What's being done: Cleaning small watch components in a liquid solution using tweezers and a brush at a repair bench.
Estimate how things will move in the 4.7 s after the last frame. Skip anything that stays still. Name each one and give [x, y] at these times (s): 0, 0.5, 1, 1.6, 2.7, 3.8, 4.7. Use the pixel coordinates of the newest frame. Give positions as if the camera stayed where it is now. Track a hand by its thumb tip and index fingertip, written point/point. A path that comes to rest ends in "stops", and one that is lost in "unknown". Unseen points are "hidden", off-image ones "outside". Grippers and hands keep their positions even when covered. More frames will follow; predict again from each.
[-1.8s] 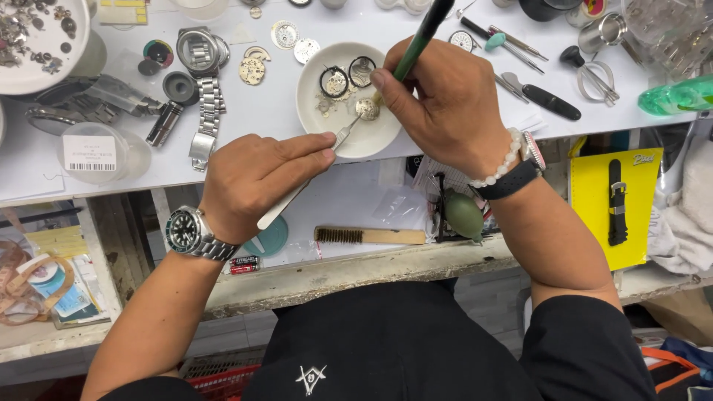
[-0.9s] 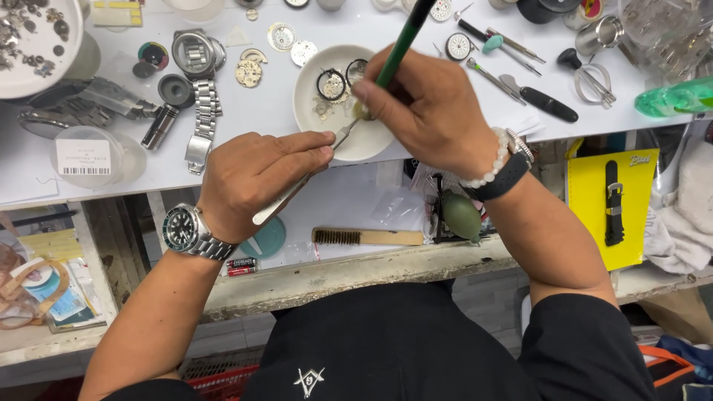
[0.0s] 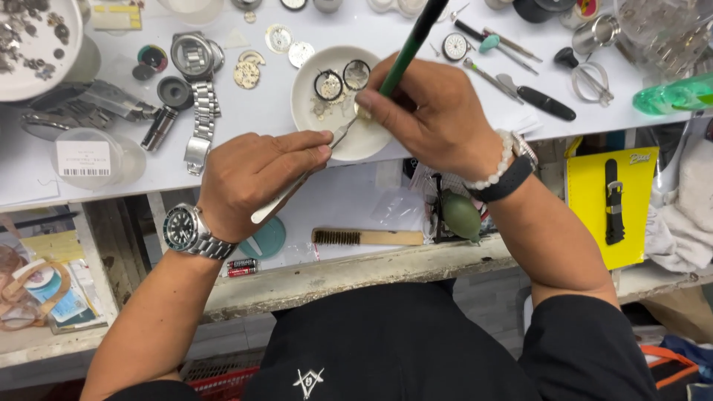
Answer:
green-handled brush: [403, 58] [411, 55] [413, 47] [410, 58] [388, 50] [400, 34] [406, 46]
right hand: [360, 98]/[368, 94] [367, 86]/[373, 85] [372, 67]/[387, 70] [365, 96]/[369, 94] [349, 89]/[355, 88] [358, 65]/[371, 68] [372, 65]/[389, 67]

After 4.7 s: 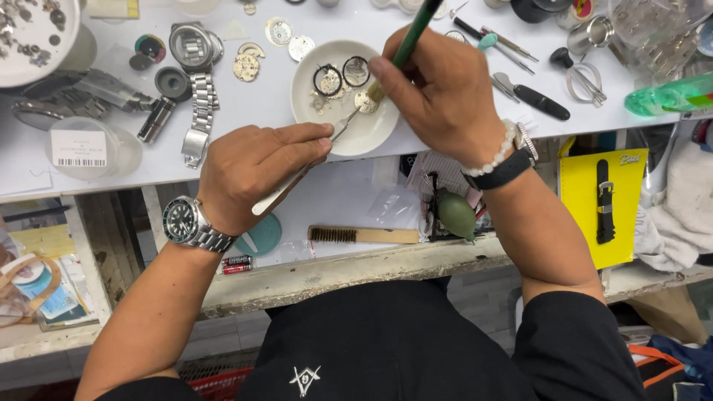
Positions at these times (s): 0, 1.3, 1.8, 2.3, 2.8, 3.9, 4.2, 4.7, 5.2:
green-handled brush: [408, 42] [398, 43] [394, 39] [394, 41] [404, 47] [394, 37] [438, 34] [438, 42] [405, 50]
metal tweezers: [306, 163] [305, 163] [305, 163] [305, 163] [306, 163] [307, 164] [300, 162] [258, 107] [304, 170]
left hand: [316, 145]/[323, 143] [318, 147]/[322, 144] [314, 145]/[321, 143] [315, 145]/[322, 143] [316, 146]/[321, 145] [318, 146]/[325, 144] [324, 156]/[323, 145] [291, 106]/[278, 93] [313, 153]/[322, 149]
right hand: [374, 60]/[390, 63] [363, 62]/[378, 63] [364, 57]/[380, 58] [364, 58]/[380, 58] [366, 78]/[374, 77] [362, 58]/[378, 62] [399, 48]/[407, 52] [396, 59]/[407, 65] [370, 68]/[380, 70]

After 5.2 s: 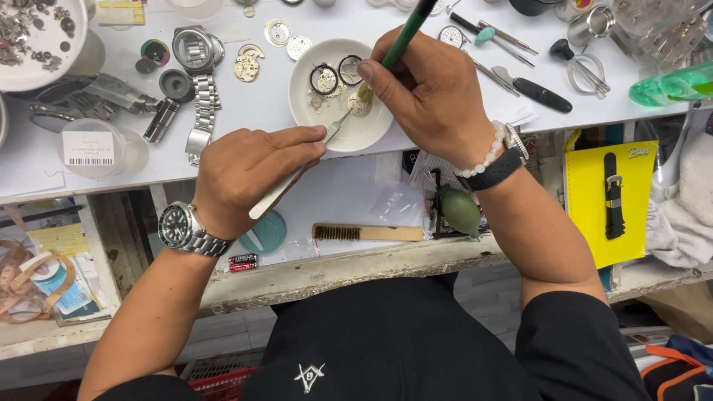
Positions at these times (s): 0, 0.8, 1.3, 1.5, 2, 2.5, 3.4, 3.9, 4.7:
green-handled brush: [399, 45] [381, 56] [391, 49] [393, 49] [398, 45] [412, 46] [406, 43] [401, 42] [467, 79]
metal tweezers: [302, 165] [301, 165] [302, 163] [302, 161] [300, 160] [301, 157] [306, 159] [307, 157] [298, 141]
round silver movement plate: [359, 105] [357, 104] [356, 104] [356, 103] [353, 100] [341, 107] [355, 101] [360, 99] [353, 85]
left hand: [311, 148]/[319, 144] [311, 146]/[317, 144] [310, 145]/[318, 141] [307, 146]/[319, 141] [309, 145]/[316, 139] [302, 138]/[312, 141] [312, 145]/[317, 138] [312, 145]/[322, 139] [315, 132]/[318, 120]
right hand: [364, 64]/[375, 66] [345, 91]/[354, 87] [348, 89]/[357, 86] [352, 92]/[361, 89] [353, 86]/[359, 81] [371, 71]/[379, 72] [363, 75]/[370, 74] [357, 75]/[364, 71] [403, 81]/[408, 73]

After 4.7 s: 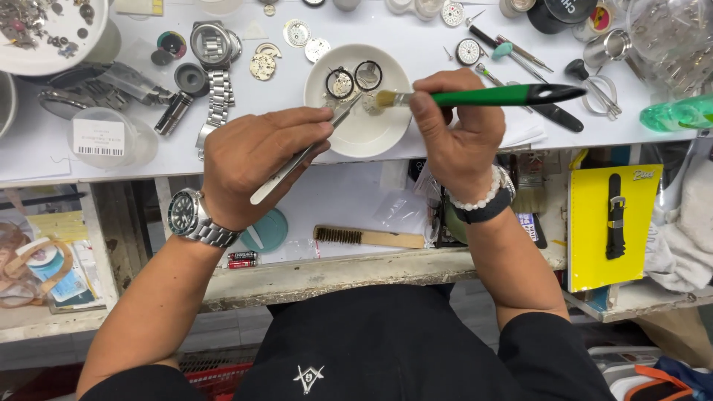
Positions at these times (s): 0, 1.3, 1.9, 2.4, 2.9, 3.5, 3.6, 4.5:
green-handled brush: [481, 97] [501, 95] [447, 78] [428, 72] [419, 86] [467, 65] [490, 60] [431, 80]
metal tweezers: [308, 148] [293, 89] [305, 121] [307, 126] [301, 129] [304, 133] [307, 128] [295, 117]
black spacer ring: [368, 76] [367, 80] [371, 122] [372, 120] [372, 120] [372, 121] [375, 115] [378, 91]
left hand: [325, 139]/[330, 129] [322, 85]/[314, 76] [333, 118]/[325, 110] [330, 119]/[326, 115] [326, 123]/[321, 114] [329, 124]/[326, 113] [333, 121]/[330, 111] [316, 112]/[317, 101]
right hand: [416, 95]/[422, 87] [444, 83]/[442, 86] [385, 92]/[392, 89] [384, 95]/[394, 99] [370, 107]/[374, 109] [408, 84]/[411, 88] [426, 73]/[427, 79] [386, 70]/[389, 67]

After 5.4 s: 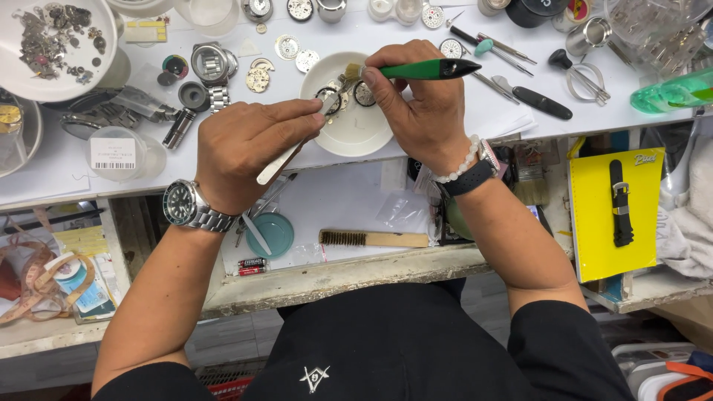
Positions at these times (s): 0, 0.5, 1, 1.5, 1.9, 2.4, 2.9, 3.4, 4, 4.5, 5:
green-handled brush: [414, 70] [430, 66] [417, 64] [416, 96] [414, 80] [410, 91] [393, 79] [419, 91] [425, 55] [406, 57] [410, 60]
metal tweezers: [302, 135] [289, 132] [298, 136] [294, 169] [312, 178] [311, 176] [310, 177] [311, 175] [320, 166] stops
black spacer ring: [365, 94] [365, 94] [365, 94] [365, 94] [356, 71] [359, 90] [348, 85] stops
small metal watch bridge: [343, 81] [343, 81] [341, 83] [342, 106] [355, 119] [351, 117] [350, 119] [351, 119] [361, 111] stops
left hand: [311, 124]/[319, 119] [304, 124]/[309, 116] [306, 120]/[317, 119] [306, 158]/[313, 148] [312, 166]/[325, 161] [312, 163]/[324, 159] [312, 165]/[323, 160] [310, 164]/[324, 159] [319, 155]/[332, 149] stops
right hand: [370, 69]/[371, 69] [376, 67]/[379, 64] [369, 67]/[372, 67] [372, 95]/[374, 97] [371, 74]/[375, 77] [369, 81]/[372, 83] [354, 78]/[353, 79] [375, 95]/[376, 99] [378, 76]/[384, 78] [372, 81]/[379, 85] [372, 85]/[376, 90]

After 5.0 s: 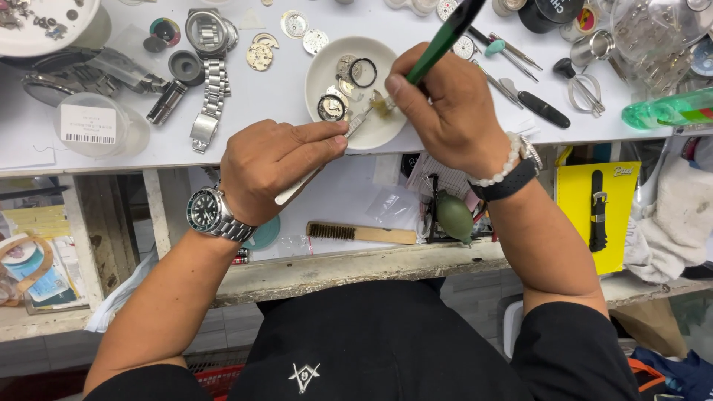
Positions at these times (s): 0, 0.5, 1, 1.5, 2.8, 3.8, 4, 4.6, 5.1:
green-handled brush: [432, 53] [437, 51] [436, 50] [438, 50] [472, 62] [452, 73] [447, 70] [450, 57] [474, 65]
metal tweezers: [324, 156] [325, 155] [326, 154] [324, 155] [323, 152] [324, 154] [327, 161] [323, 155] [308, 129]
left hand: [329, 140]/[341, 138] [327, 143]/[341, 139] [330, 144]/[340, 140] [331, 142]/[340, 140] [343, 151]/[342, 140] [330, 144]/[342, 142] [324, 148]/[342, 146] [333, 146]/[340, 142] [329, 135]/[321, 109]
right hand: [390, 76]/[392, 82] [395, 75]/[394, 81] [393, 75]/[393, 80] [394, 74]/[395, 81] [423, 72]/[417, 75] [408, 76]/[408, 82] [403, 74]/[404, 80] [406, 71]/[406, 76] [419, 74]/[421, 78]

